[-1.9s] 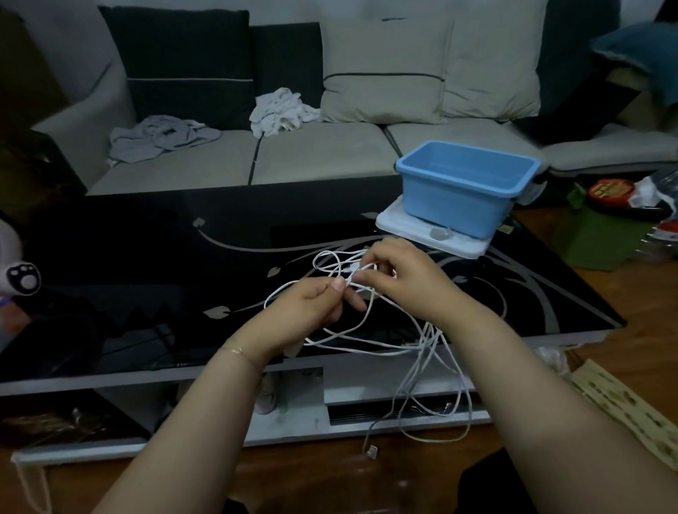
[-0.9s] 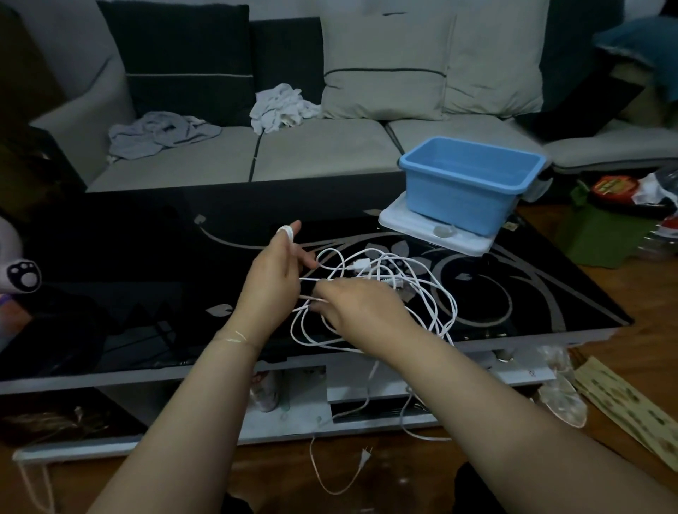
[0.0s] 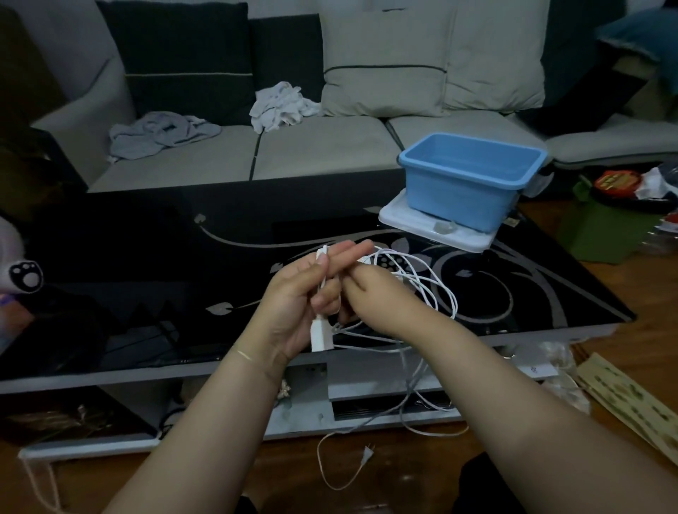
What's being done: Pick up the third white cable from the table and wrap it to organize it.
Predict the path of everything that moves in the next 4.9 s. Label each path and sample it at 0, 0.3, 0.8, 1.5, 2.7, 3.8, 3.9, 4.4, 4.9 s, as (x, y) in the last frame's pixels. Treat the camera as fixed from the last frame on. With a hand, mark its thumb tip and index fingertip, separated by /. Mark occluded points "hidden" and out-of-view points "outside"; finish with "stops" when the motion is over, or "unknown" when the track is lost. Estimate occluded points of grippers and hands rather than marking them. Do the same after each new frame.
white extension cable: (322, 291) (304, 283) (351, 295) (339, 280) (354, 287) (317, 289) (316, 287) (350, 283) (335, 284)
left hand: (328, 255)/(353, 247) (297, 239)/(314, 228) (356, 271)/(353, 294) (340, 263)/(361, 295) (358, 268)/(356, 299) (318, 250)/(332, 235) (315, 249)/(327, 233) (372, 273)/(360, 306) (346, 254)/(377, 275)
right hand: (338, 273)/(334, 296) (320, 315)/(319, 320) (333, 313)/(340, 318) (358, 250)/(370, 274) (345, 297)/(379, 300) (326, 309)/(332, 320) (329, 313)/(330, 320) (355, 292)/(364, 310) (358, 251)/(366, 276)

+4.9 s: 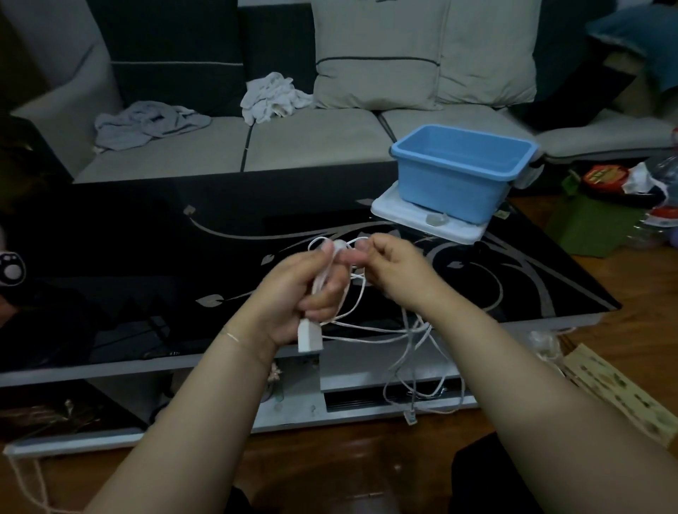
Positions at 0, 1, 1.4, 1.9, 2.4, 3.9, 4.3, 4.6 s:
white extension cable: (326, 273) (341, 280) (339, 269) (306, 267) (350, 277) (394, 278) (373, 262) (374, 264)
left hand: (338, 242)/(369, 264) (368, 286)/(364, 294) (330, 238)/(367, 251) (302, 235)/(314, 222) (348, 241)/(370, 305) (383, 243)/(398, 269) (355, 230)/(373, 253) (355, 234)/(368, 258)
right hand: (350, 240)/(358, 266) (347, 262)/(362, 286) (363, 236)/(375, 261) (329, 297)/(317, 287) (333, 296)/(360, 280) (392, 226)/(398, 259) (455, 246)/(491, 235) (472, 238)/(478, 250)

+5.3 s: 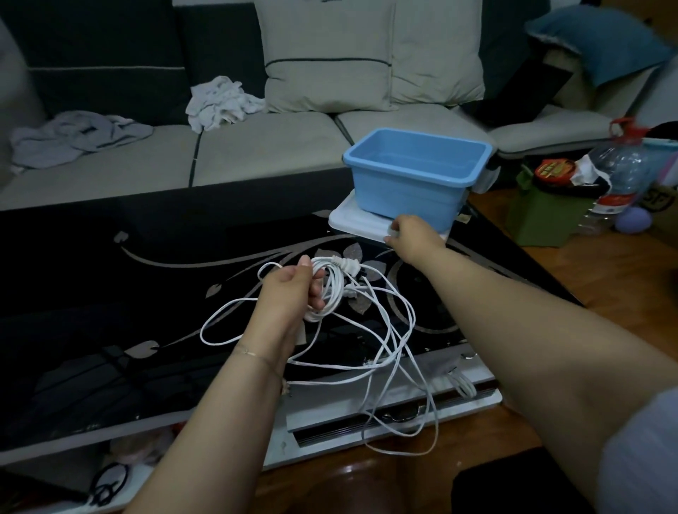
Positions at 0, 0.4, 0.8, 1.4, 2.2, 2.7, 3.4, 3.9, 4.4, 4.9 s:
white extension cable: (329, 288) (318, 293) (331, 324) (321, 327) (327, 333) (311, 336) (331, 345) (331, 342) (323, 352) (321, 354)
small gray cable tie strap: (392, 230) (366, 213) (323, 285) (306, 337) (304, 365) (291, 373) (326, 318) (327, 284) (319, 285) (310, 291)
left hand: (306, 255)/(325, 273) (296, 260)/(311, 281) (313, 273)/(337, 308) (298, 289)/(303, 326) (307, 304)/(308, 337) (289, 297)/(301, 311) (324, 324)/(315, 321) (316, 317)/(318, 322) (310, 314)/(312, 326) (300, 307)/(306, 319)
right hand: (386, 236)/(394, 229) (355, 211)/(359, 217) (327, 286)/(322, 289) (318, 319)/(324, 294) (300, 347)/(318, 345) (294, 324)/(293, 331) (303, 309)/(299, 318) (313, 290)/(314, 298) (310, 287)/(314, 300) (309, 289)/(310, 292)

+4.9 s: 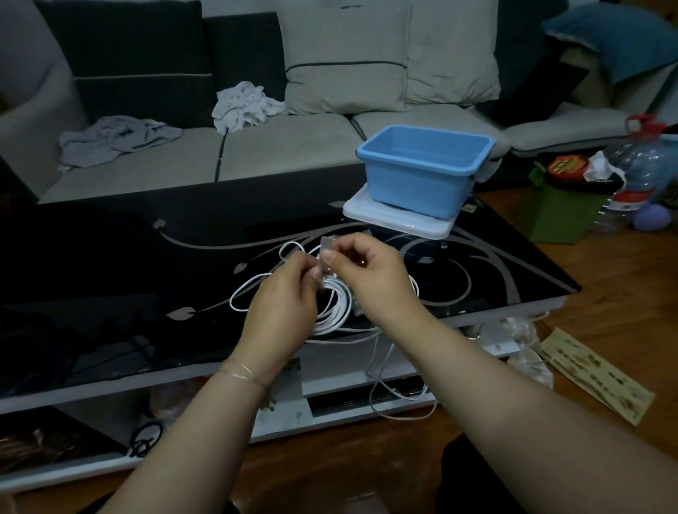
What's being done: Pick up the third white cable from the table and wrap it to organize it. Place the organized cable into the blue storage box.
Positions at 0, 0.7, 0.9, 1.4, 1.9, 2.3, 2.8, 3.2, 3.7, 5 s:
white extension cable: (334, 305) (330, 304) (327, 301) (330, 306) (328, 315) (328, 323) (324, 293) (325, 296) (342, 287) hidden
white extension cable: (366, 336) (366, 336) (366, 336) (366, 336) (366, 336) (366, 336) (366, 336) (366, 336) (366, 336) (349, 292)
small gray cable tie strap: (325, 250) (325, 262) (332, 276) (331, 272) (325, 278) (322, 270) (318, 258) (328, 256) (341, 258) hidden
left hand: (316, 268)/(322, 277) (318, 257)/(332, 258) (314, 250)/(333, 270) (331, 272)/(335, 272) (330, 281)/(316, 285) (312, 278)/(307, 257) (334, 276)/(338, 257) (330, 257)/(338, 252) (333, 248)/(339, 250) (292, 249)/(280, 239)
right hand: (324, 252)/(325, 253) (337, 245)/(341, 243) (334, 247)/(337, 246) (335, 256)/(339, 247) (330, 257)/(334, 246) (315, 262)/(321, 252) (327, 251)/(329, 232) (329, 246)/(333, 232) (342, 250)/(340, 255) (343, 244)/(349, 247)

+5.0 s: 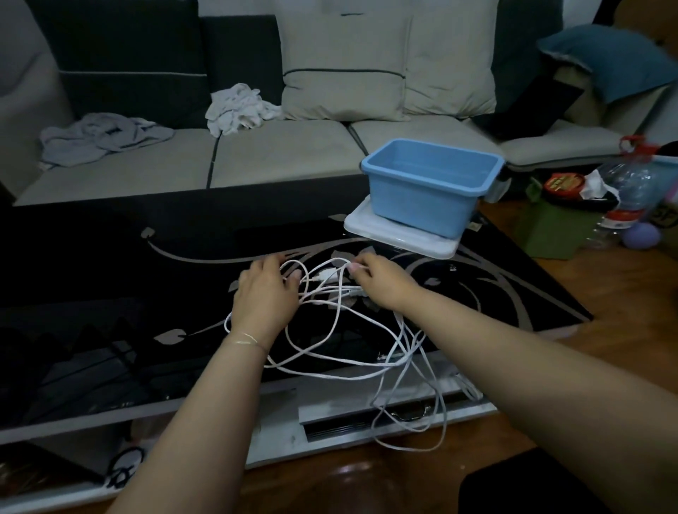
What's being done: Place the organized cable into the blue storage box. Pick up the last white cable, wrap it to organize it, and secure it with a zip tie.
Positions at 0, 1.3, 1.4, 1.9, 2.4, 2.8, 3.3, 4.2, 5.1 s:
white extension cable: (360, 323) (360, 433) (365, 450) (380, 504) (403, 497) outside outside outside outside
left hand: (294, 269)/(281, 258) (310, 262)/(308, 292) (318, 267)/(327, 296) (300, 269)/(325, 279) (309, 273)/(328, 262) (346, 302)/(358, 336) (315, 274)/(348, 272) (348, 302)/(363, 335) (302, 270)/(321, 285)
right hand: (348, 264)/(353, 266) (321, 257)/(331, 271) (328, 251)/(339, 265) (332, 286)/(338, 308) (312, 345)/(310, 342) (334, 311)/(359, 311) (332, 288)/(328, 306) (346, 299)/(369, 317) (313, 340)/(317, 352)

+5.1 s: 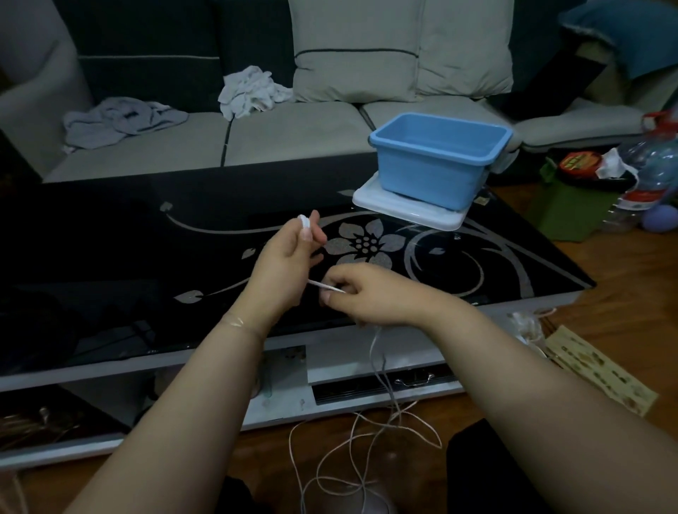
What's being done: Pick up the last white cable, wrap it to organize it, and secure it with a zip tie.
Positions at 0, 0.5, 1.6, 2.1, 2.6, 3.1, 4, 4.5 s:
white extension cable: (387, 392) (392, 396) (392, 396) (394, 391) (307, 269) (336, 260) (308, 266) (317, 243)
left hand: (309, 227)/(327, 241) (350, 252)/(371, 280) (330, 253)/(340, 242) (347, 244)/(375, 261) (308, 237)/(315, 217) (374, 263)/(357, 260) (317, 237)/(328, 222) (346, 239)/(334, 241)
right hand: (319, 292)/(323, 303) (346, 258)/(371, 266) (333, 279)/(346, 295) (352, 231)/(361, 253) (321, 294)/(310, 291) (351, 288)/(353, 298) (322, 297)/(311, 285) (326, 299)/(326, 307)

